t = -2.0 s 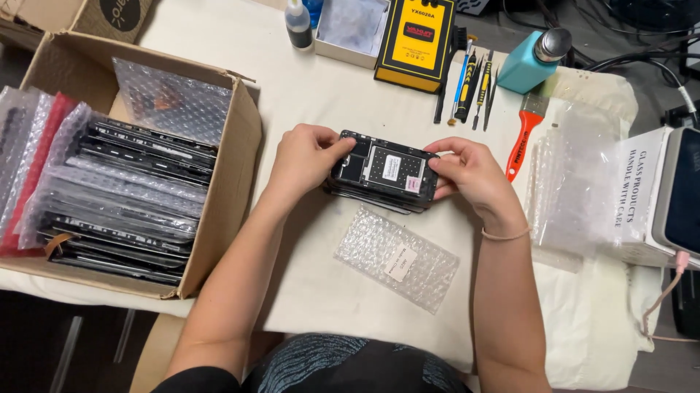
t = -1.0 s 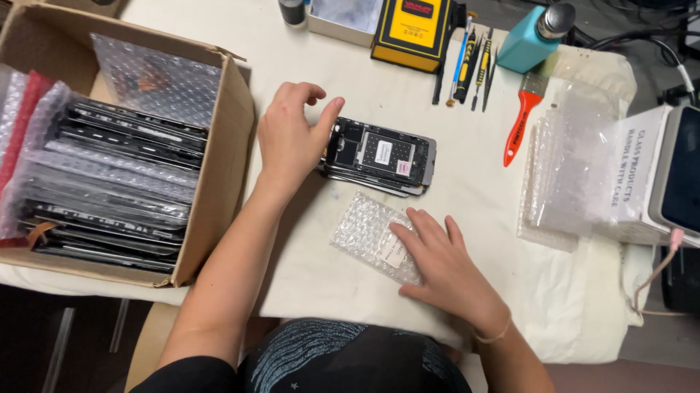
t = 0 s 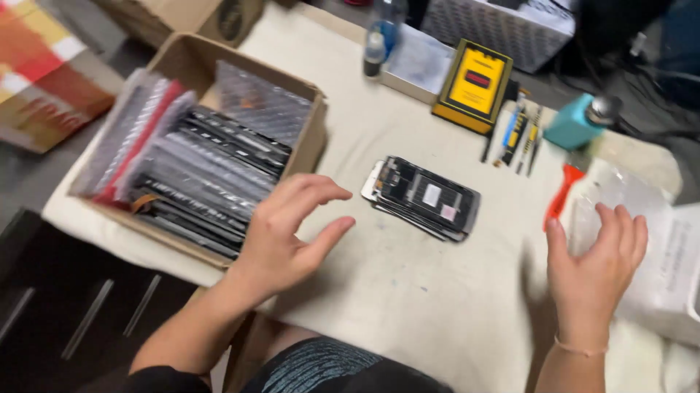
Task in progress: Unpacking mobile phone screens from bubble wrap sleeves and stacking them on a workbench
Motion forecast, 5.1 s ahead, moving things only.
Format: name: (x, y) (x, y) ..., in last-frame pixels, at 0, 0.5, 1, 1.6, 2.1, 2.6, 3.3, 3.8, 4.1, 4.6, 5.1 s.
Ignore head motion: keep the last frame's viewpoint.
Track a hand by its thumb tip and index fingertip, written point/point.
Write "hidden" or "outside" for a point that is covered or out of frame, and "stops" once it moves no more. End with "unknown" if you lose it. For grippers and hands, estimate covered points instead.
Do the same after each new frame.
clear bubble wrap sleeve: (262, 105) (272, 105) (310, 68) (466, 173) (449, 166) (450, 159) (438, 276) (427, 275) stops
gray-backed phone screen with orange flex cable: (264, 107) (276, 106) (311, 70) (470, 177) (454, 169) (476, 177) (530, 121) (485, 138) (472, 153) (480, 163) (481, 166)
left hand: (350, 218)/(347, 198) (280, 109)/(277, 94) (315, 63)/(322, 62) (501, 183)/(518, 149) (517, 209)/(501, 132) (450, 176)/(517, 121) (415, 316)/(472, 248) (475, 129)/(489, 115) (482, 143)/(475, 137) (489, 164)/(487, 144) (482, 160)/(490, 148)
right hand: (555, 225)/(601, 209) (405, 222)/(422, 175) (471, 209)/(479, 177) (548, 190)/(539, 177) (509, 203)/(501, 198) (540, 180)/(534, 177) (571, 174)/(584, 158) (455, 194)/(479, 165) (450, 196)/(473, 165) (496, 165)/(513, 145) (492, 168)/(513, 154)

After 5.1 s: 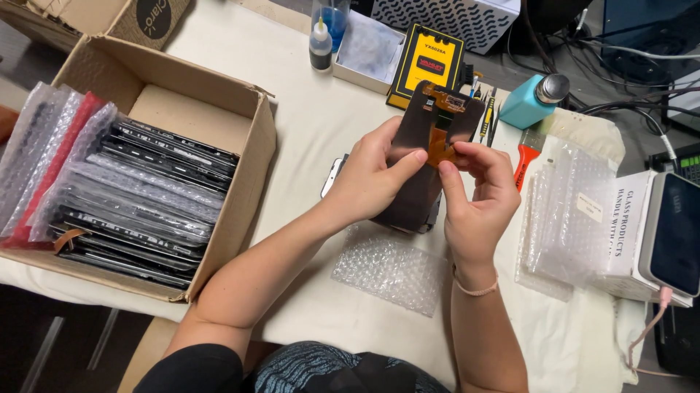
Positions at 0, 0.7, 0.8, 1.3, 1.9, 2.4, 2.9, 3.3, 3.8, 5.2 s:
clear bubble wrap sleeve: (388, 271) (388, 271) (388, 271) (388, 271) (390, 278) (442, 169) (631, 177) (602, 200) (587, 197) hidden
gray-backed phone screen with orange flex cable: (429, 157) (425, 158) (422, 176) (387, 188) stops
left hand: (428, 151)/(435, 138) (388, 134)/(388, 132) (382, 159)/(367, 167) (349, 171)/(333, 168) (397, 297)/(436, 257) (446, 229)/(432, 116) (442, 197)/(420, 107) (444, 191)/(424, 105) (444, 245)/(445, 174) (200, 165)/(208, 123)
right hand: (440, 158)/(459, 142) (456, 166)/(465, 144) (451, 162)/(461, 145) (410, 179)/(414, 171) (501, 160)/(504, 136) (442, 265)/(463, 148) (584, 199)/(675, 185) (577, 190)/(633, 203) (562, 189)/(571, 223) (449, 216)/(454, 173)

